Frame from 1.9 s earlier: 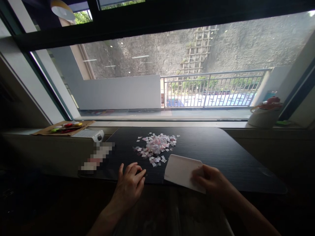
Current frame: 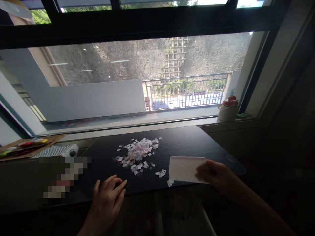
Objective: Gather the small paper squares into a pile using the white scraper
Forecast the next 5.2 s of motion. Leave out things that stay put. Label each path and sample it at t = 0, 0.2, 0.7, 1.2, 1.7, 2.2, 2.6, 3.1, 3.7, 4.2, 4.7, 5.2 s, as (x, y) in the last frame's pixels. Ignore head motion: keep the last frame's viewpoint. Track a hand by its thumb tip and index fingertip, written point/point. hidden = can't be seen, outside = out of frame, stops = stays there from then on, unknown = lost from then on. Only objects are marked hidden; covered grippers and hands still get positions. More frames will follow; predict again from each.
white plastic scraper: (188, 169) (183, 164) (180, 169) (181, 161) (186, 164) (189, 168) (177, 166) (170, 166) (167, 166) (185, 164) (187, 159) (185, 170)
left hand: (120, 190)/(127, 183) (120, 190)/(127, 183) (120, 190)/(127, 183) (121, 190)/(126, 182) (155, 182)/(163, 175) (153, 182)/(161, 176) (148, 179)/(153, 174) (143, 187)/(149, 183) (144, 187)/(149, 184) (146, 188)/(150, 184) stops
right hand: (196, 172)/(197, 173) (191, 167)/(191, 165) (188, 171)/(186, 169) (188, 164)/(189, 163) (194, 168)/(195, 168) (199, 171)/(200, 173) (186, 170)/(187, 171) (179, 171)/(182, 173) (176, 169)/(177, 171) (194, 168)/(195, 170) (193, 161)/(194, 161) (195, 174)/(194, 172)

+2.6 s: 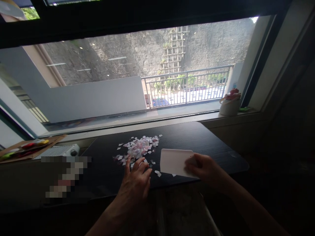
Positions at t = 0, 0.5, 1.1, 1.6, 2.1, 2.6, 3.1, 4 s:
white plastic scraper: (178, 163) (170, 163) (168, 163) (186, 161) (188, 156) (187, 166) (181, 160) (182, 159)
left hand: (148, 176)/(154, 172) (144, 184)/(150, 181) (145, 185)/(150, 182) (147, 185)/(151, 181) (144, 186)/(151, 179) stops
right hand: (187, 167)/(188, 168) (180, 168)/(183, 169) (177, 166)/(178, 168) (195, 165)/(196, 166) (195, 158)/(195, 157) (196, 170)/(195, 169) (189, 163)/(190, 162) (188, 161)/(188, 160)

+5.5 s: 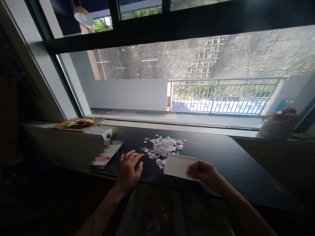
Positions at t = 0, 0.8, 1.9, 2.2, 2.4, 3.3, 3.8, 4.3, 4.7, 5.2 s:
white plastic scraper: (181, 167) (179, 177) (177, 167) (179, 170) (182, 175) (179, 171) (173, 177) (194, 164) (200, 164) (185, 173)
left hand: (140, 162)/(144, 156) (141, 159)/(141, 149) (142, 160)/(142, 150) (142, 160)/(142, 150) (142, 160)/(143, 149) (143, 162)/(145, 156) (143, 161)/(145, 156) (142, 166)/(145, 165) (138, 179)/(143, 175) (137, 179)/(142, 174)
right hand: (189, 170)/(190, 171) (187, 181)/(187, 180) (189, 172)/(184, 171) (190, 177)/(185, 175) (190, 179)/(188, 178) (187, 174)/(186, 174) (185, 179)/(183, 179) (205, 169)/(202, 171) (206, 171)/(204, 172) (196, 177)/(193, 178)

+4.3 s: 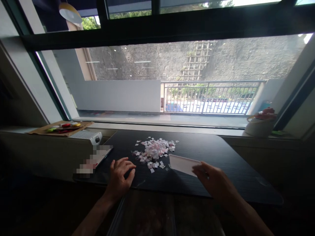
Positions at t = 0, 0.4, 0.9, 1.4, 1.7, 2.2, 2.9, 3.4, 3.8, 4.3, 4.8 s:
white plastic scraper: (185, 165) (190, 164) (176, 175) (176, 181) (182, 176) (173, 181) (179, 163) (180, 162) (172, 165) (173, 163) (181, 161)
left hand: (133, 170)/(135, 169) (128, 185)/(133, 179) stops
right hand: (195, 170)/(193, 172) (196, 171)/(195, 172) (187, 178)/(184, 180) (185, 186)/(184, 186) (189, 180)/(187, 180) (181, 184)/(179, 184) (188, 169)/(186, 170) (187, 166)/(186, 167) (181, 168)/(180, 170) (181, 165)/(181, 167) (188, 165)/(187, 166)

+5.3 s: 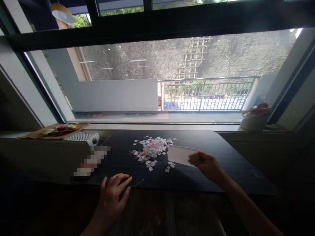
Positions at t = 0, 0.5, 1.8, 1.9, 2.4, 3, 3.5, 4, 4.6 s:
white plastic scraper: (183, 156) (176, 160) (199, 175) (200, 178) (190, 171) (207, 199) (169, 165) (163, 159) (181, 162)
left hand: (126, 186)/(132, 179) (125, 186)/(132, 179) (125, 186)/(130, 178) (125, 186)/(130, 178) (125, 186)/(131, 178) (126, 185)/(131, 178) (126, 187)/(133, 179) (127, 187)/(134, 179) (145, 177)/(152, 174)
right hand: (190, 160)/(190, 159) (185, 161)/(185, 161) (212, 182)/(208, 176) (213, 185)/(209, 180) (201, 177)/(199, 171) (221, 200)/(222, 205) (180, 169)/(179, 170) (176, 162)/(174, 163) (188, 166)/(189, 167)

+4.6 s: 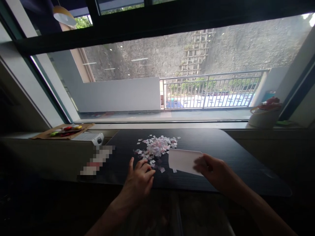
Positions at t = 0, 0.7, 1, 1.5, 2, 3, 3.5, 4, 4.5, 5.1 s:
white plastic scraper: (186, 162) (192, 172) (183, 177) (182, 167) (182, 167) (206, 163) (212, 165) (209, 171) (203, 169) (212, 167)
left hand: (150, 177)/(157, 174) (149, 181)/(155, 176) (147, 183)/(152, 179) (149, 183)/(154, 178) (156, 178)/(161, 171) (152, 182)/(157, 175) (185, 183)/(187, 175) (178, 171)/(184, 170) (173, 170)/(178, 170) (144, 184)/(150, 176)
right hand: (194, 166)/(194, 167) (200, 178)/(200, 179) (193, 182)/(192, 181) (190, 173)/(191, 173) (190, 171)/(190, 171) (217, 169)/(217, 169) (222, 170)/(221, 171) (223, 177)/(223, 179) (216, 177)/(217, 179) (225, 171)/(223, 169)

